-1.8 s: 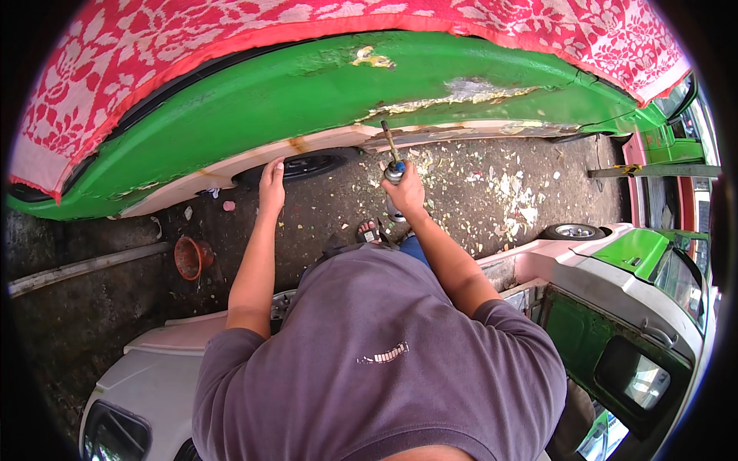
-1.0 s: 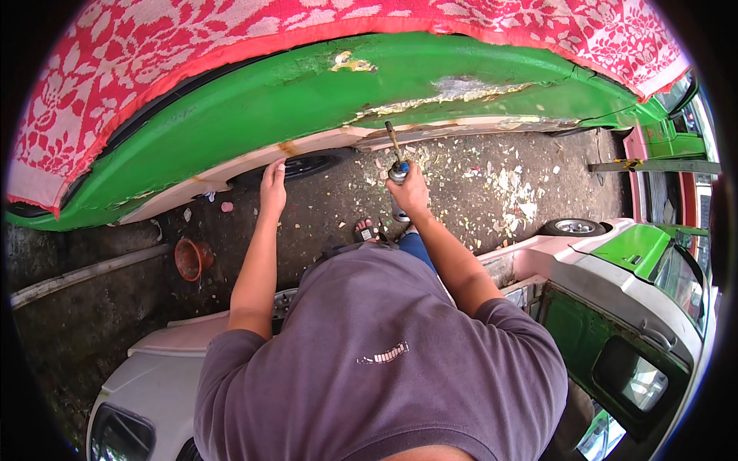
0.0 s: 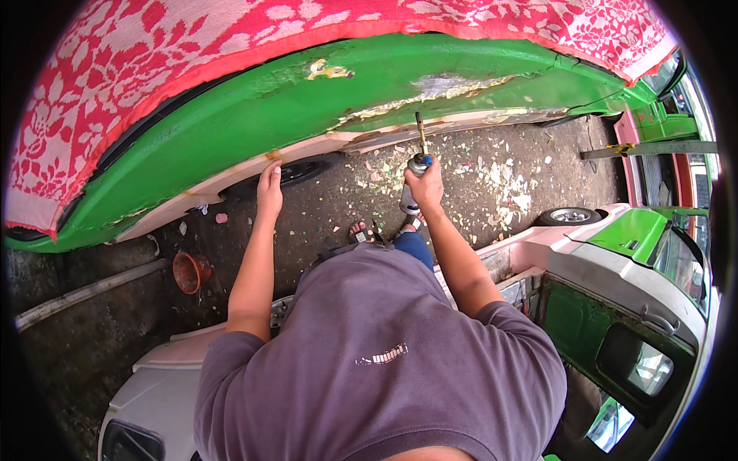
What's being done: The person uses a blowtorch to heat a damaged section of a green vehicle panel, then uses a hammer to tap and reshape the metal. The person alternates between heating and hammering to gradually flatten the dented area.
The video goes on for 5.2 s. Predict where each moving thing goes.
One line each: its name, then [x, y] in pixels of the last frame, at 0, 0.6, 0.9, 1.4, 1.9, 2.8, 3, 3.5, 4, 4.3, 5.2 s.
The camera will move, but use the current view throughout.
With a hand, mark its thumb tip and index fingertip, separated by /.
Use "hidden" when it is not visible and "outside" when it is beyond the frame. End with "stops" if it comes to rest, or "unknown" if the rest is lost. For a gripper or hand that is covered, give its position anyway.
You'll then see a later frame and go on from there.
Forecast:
butane canister blowtorch with blue knob: [417, 168] [414, 166] [416, 167] [410, 173] [425, 163] [441, 162] [439, 162] [445, 160] [461, 158] [463, 159] [451, 163]
right hand: [408, 171]/[429, 156] [405, 171]/[427, 154] [407, 171]/[426, 154] [403, 178]/[421, 157] [416, 168]/[436, 152] [431, 166]/[451, 149] [431, 167]/[450, 150] [437, 165]/[455, 148] [452, 163]/[469, 148] [455, 163]/[473, 146] [446, 169]/[462, 150]

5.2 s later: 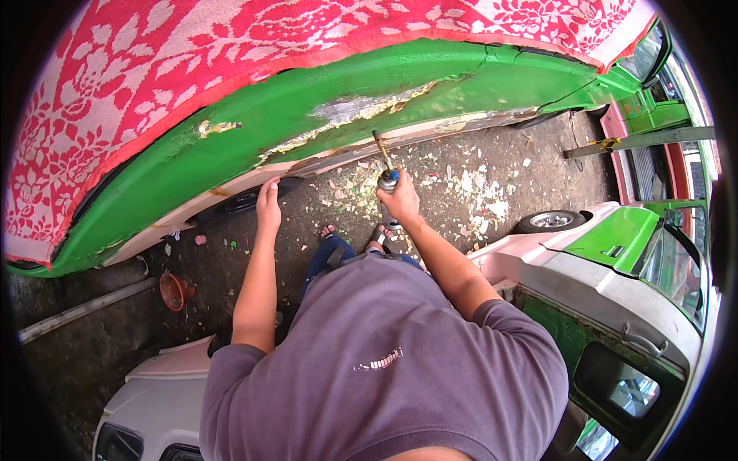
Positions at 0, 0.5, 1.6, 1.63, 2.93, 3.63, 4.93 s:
butane canister blowtorch with blue knob: [387, 183] [390, 183] [421, 175] [423, 175] [428, 160] [436, 155] [461, 145]
left hand: [273, 183]/[279, 178] [271, 185]/[276, 181] [286, 179]/[292, 174] [286, 179]/[292, 175] [287, 175]/[294, 170] [286, 179]/[292, 172] [320, 144]/[329, 136]
right hand: [381, 189]/[399, 168] [381, 189]/[399, 169] [411, 182]/[433, 163] [412, 180]/[435, 161] [417, 167]/[438, 147] [426, 161]/[448, 142] [451, 150]/[472, 135]

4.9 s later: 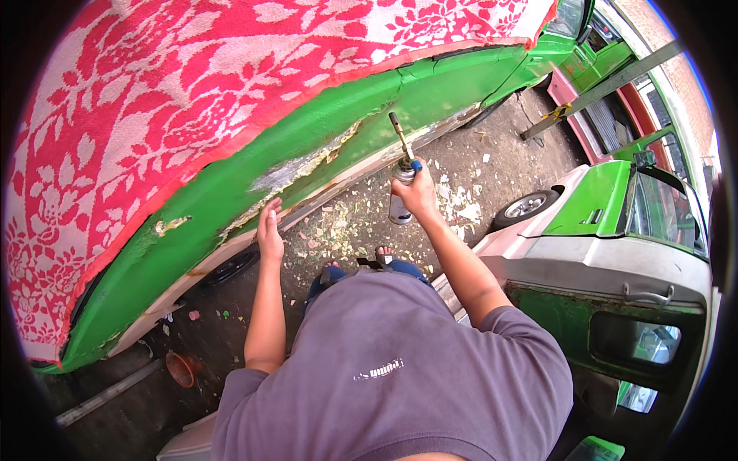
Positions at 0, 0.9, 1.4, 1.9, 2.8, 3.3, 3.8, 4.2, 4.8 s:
butane canister blowtorch with blue knob: [405, 173] [402, 180] [397, 183] [393, 186] [417, 161] [414, 160] [408, 164] [410, 161] [403, 166]
left hand: [271, 211]/[278, 200] [294, 244]/[297, 233] [289, 248]/[292, 238] [282, 251]/[286, 240] [292, 242]/[295, 232] [297, 241]/[300, 231] [292, 243]/[296, 232] stops
right hand: [395, 181]/[413, 159] [397, 190]/[406, 167] [390, 193]/[401, 170] [388, 196]/[399, 172] [410, 170]/[421, 147] [408, 169]/[419, 144] [404, 174]/[413, 148] [402, 173]/[413, 148] [397, 177]/[408, 151]

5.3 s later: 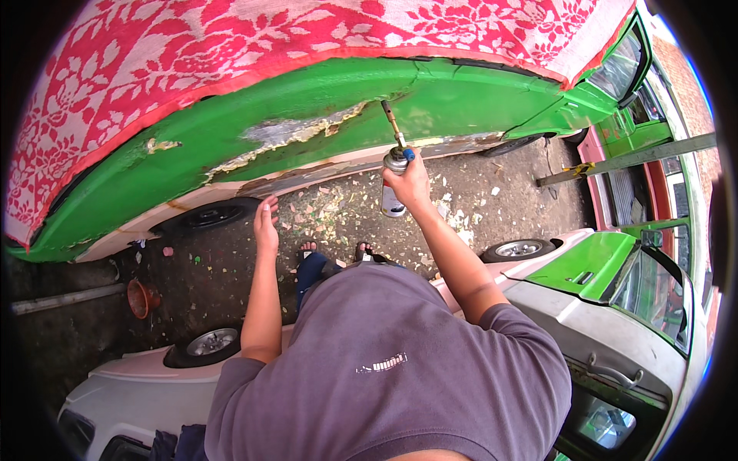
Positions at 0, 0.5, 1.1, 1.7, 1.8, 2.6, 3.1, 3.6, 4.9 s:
butane canister blowtorch with blue knob: [395, 163] [397, 163] [389, 167] [382, 172] [382, 171] [377, 173] [360, 179] [345, 186] [330, 196]
left hand: [264, 204]/[272, 196] [263, 204]/[271, 196] [262, 204]/[270, 196] [257, 208]/[265, 199] [256, 209]/[264, 200] [254, 217]/[261, 208] [249, 219]/[256, 210] [222, 221]/[230, 212] [207, 214]/[217, 206]
right hand: [387, 170]/[407, 148] [387, 171]/[407, 149] [381, 176]/[401, 153] [375, 182]/[393, 158] [375, 182]/[394, 157] [369, 183]/[385, 160] [353, 190]/[367, 165] [336, 194]/[351, 169] [322, 203]/[343, 181]

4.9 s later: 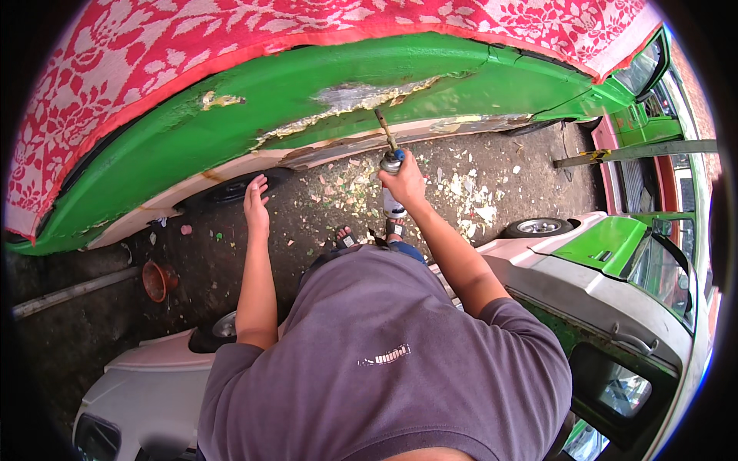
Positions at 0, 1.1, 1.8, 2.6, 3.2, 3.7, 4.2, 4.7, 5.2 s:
butane canister blowtorch with blue knob: [391, 166] [384, 164] [372, 166] [363, 168] [357, 171] [359, 171] [354, 172] [345, 173] [340, 175]
left hand: [253, 184]/[262, 175] [250, 184]/[259, 176] [242, 187]/[252, 179] [241, 190]/[251, 182] [239, 193]/[248, 184] [238, 193]/[247, 184] [236, 195]/[245, 186] [232, 198]/[241, 189] [223, 203]/[232, 193]
right hand: [383, 172]/[403, 151] [375, 170]/[395, 147] [364, 173]/[382, 149] [355, 176]/[373, 151] [350, 179]/[367, 153] [351, 180]/[367, 155] [348, 180]/[363, 154] [339, 183]/[353, 155] [333, 185]/[347, 158]

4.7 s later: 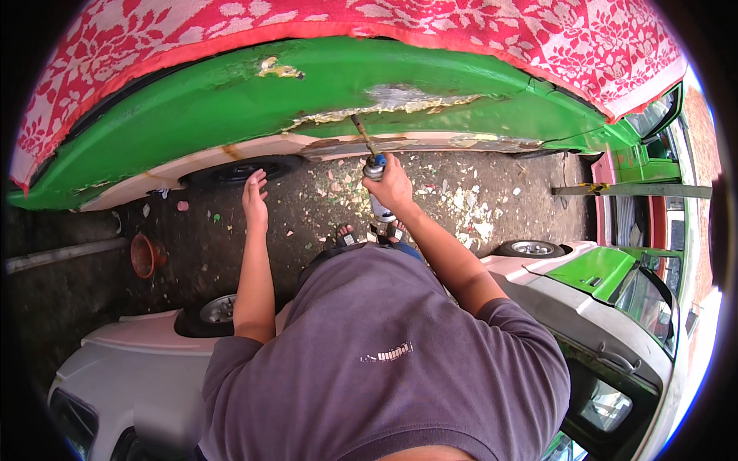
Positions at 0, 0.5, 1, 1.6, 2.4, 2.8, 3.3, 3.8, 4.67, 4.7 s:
butane canister blowtorch with blue knob: [375, 171] [369, 171] [365, 172] [352, 171] [395, 184] [409, 198] [420, 195] [415, 197] [407, 207] [407, 207]
left hand: [251, 178]/[261, 170] [241, 181]/[251, 173] [236, 183]/[245, 175] [234, 185]/[243, 177] [358, 183]/[359, 173] [394, 210]/[392, 198] [407, 206]/[402, 196] [401, 215]/[397, 203] [391, 230]/[388, 213] [390, 230]/[387, 213]
right hand: [368, 179]/[384, 154] [361, 180]/[378, 156] [357, 182]/[374, 157] [344, 182]/[358, 156] [404, 179]/[409, 164] [425, 189]/[418, 178] [443, 186]/[430, 176] [454, 180]/[440, 192] [446, 183]/[441, 199] [445, 183]/[439, 199]

